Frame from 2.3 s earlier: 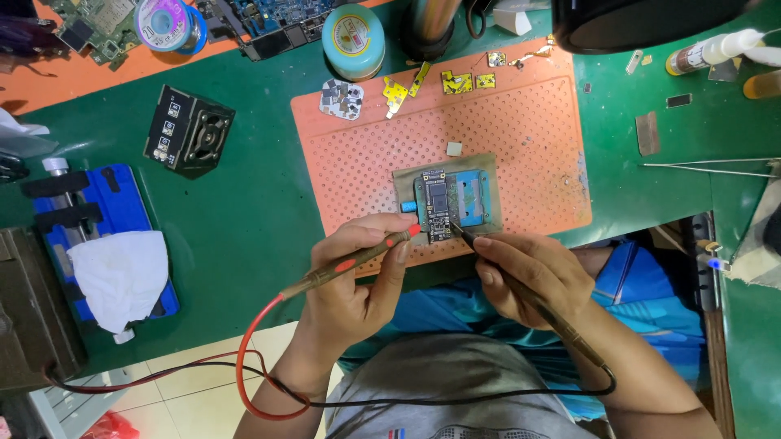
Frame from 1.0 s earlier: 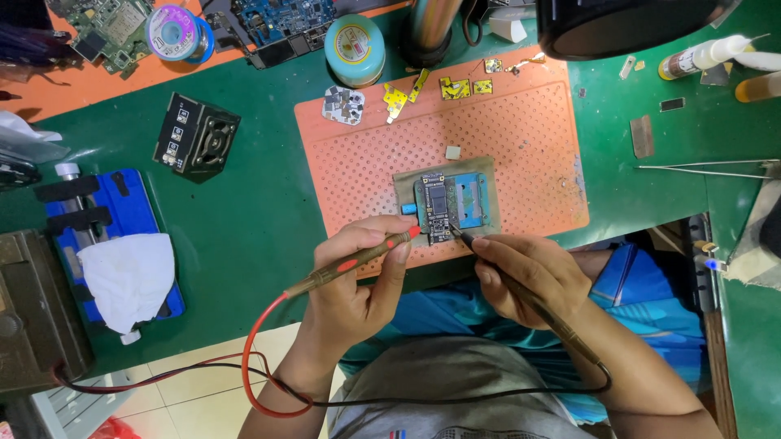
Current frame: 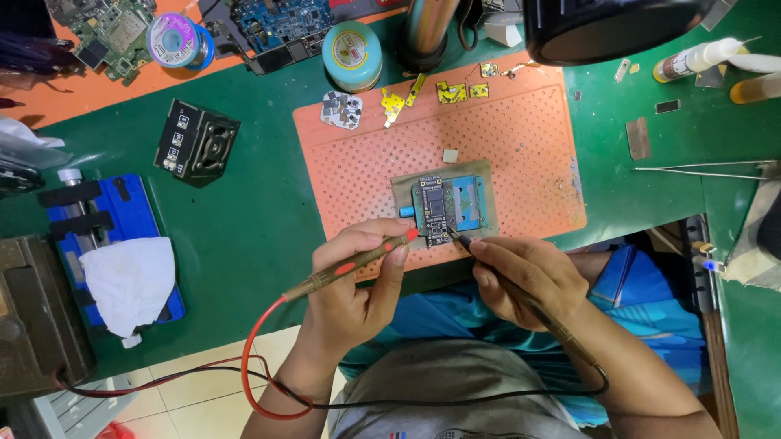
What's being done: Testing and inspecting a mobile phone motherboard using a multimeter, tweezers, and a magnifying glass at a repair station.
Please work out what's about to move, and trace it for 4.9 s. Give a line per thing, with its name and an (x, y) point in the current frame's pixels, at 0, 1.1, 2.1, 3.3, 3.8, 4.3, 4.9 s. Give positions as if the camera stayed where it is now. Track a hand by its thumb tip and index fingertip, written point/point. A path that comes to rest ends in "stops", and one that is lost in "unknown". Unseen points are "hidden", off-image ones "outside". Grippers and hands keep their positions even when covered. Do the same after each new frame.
left hand: (406, 252)/(383, 242) (406, 251)/(385, 239) (382, 273)/(373, 245) (383, 278)/(375, 244) (388, 265)/(369, 247) (387, 265)/(367, 248) (381, 276)/(370, 245)
right hand: (485, 281)/(474, 250) (480, 277)/(476, 250) (495, 275)/(489, 232) (497, 274)/(492, 236) (484, 273)/(482, 251) (480, 275)/(479, 254) (495, 272)/(490, 238)

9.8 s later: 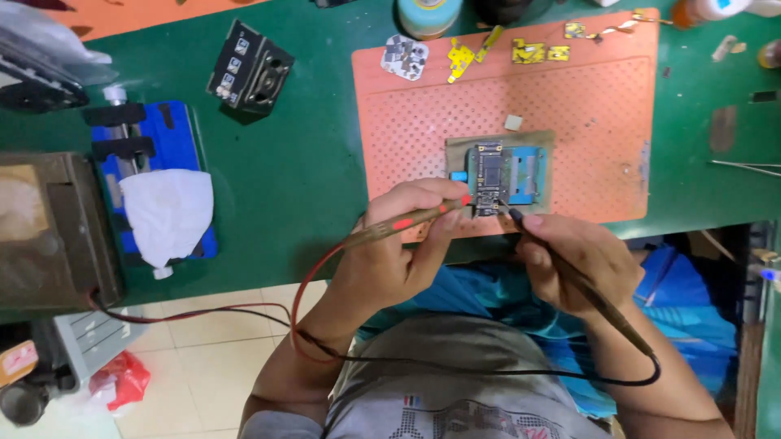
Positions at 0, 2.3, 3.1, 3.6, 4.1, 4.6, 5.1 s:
left hand: (448, 222)/(440, 203) (387, 389)/(356, 393) unknown
right hand: (539, 247)/(538, 224) outside outside outside unknown

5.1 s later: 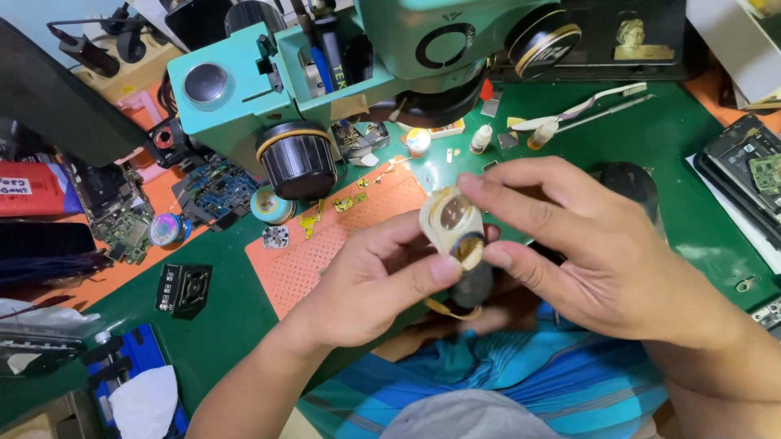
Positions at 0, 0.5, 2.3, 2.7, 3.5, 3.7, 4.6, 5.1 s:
folding magnifying loupe: (461, 244) (474, 275) (388, 326) (436, 387) hidden hidden (441, 307) (461, 327)
white cleaning tissue: hidden hidden hidden outside (476, 400) (474, 432) (635, 387) (549, 414)
left hand: (452, 260)/(474, 226) (466, 322)/(461, 240) (379, 356)/(367, 205) (447, 406)/(422, 280) (454, 337)/(463, 219) (470, 347)/(466, 232) (459, 331)/(390, 185) (488, 356)/(455, 211)
right hand: (500, 254)/(465, 187) (497, 312)/(487, 228) unknown

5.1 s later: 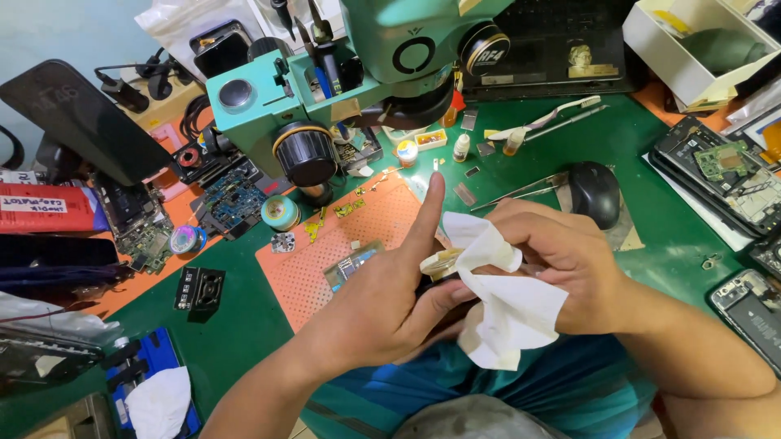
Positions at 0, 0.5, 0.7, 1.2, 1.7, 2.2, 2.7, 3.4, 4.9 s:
folding magnifying loupe: (442, 266) (430, 246) (431, 267) (422, 266) (447, 265) (391, 292) stops
white cleaning tissue: (500, 290) (638, 149) (622, 140) (524, 188) (524, 188) hidden hidden hidden hidden
left hand: (464, 283)/(432, 177) (418, 257)/(472, 256) (445, 310)/(453, 223) (440, 280)/(452, 241) (356, 306)/(355, 259) (340, 301)/(317, 267) (344, 300)/(328, 267) stops
right hand: (480, 273)/(478, 248) (667, 123)/(652, 97) (604, 162)/(638, 86) (448, 293)/(441, 241) (447, 292)/(450, 239) (394, 307)/(391, 277) stops

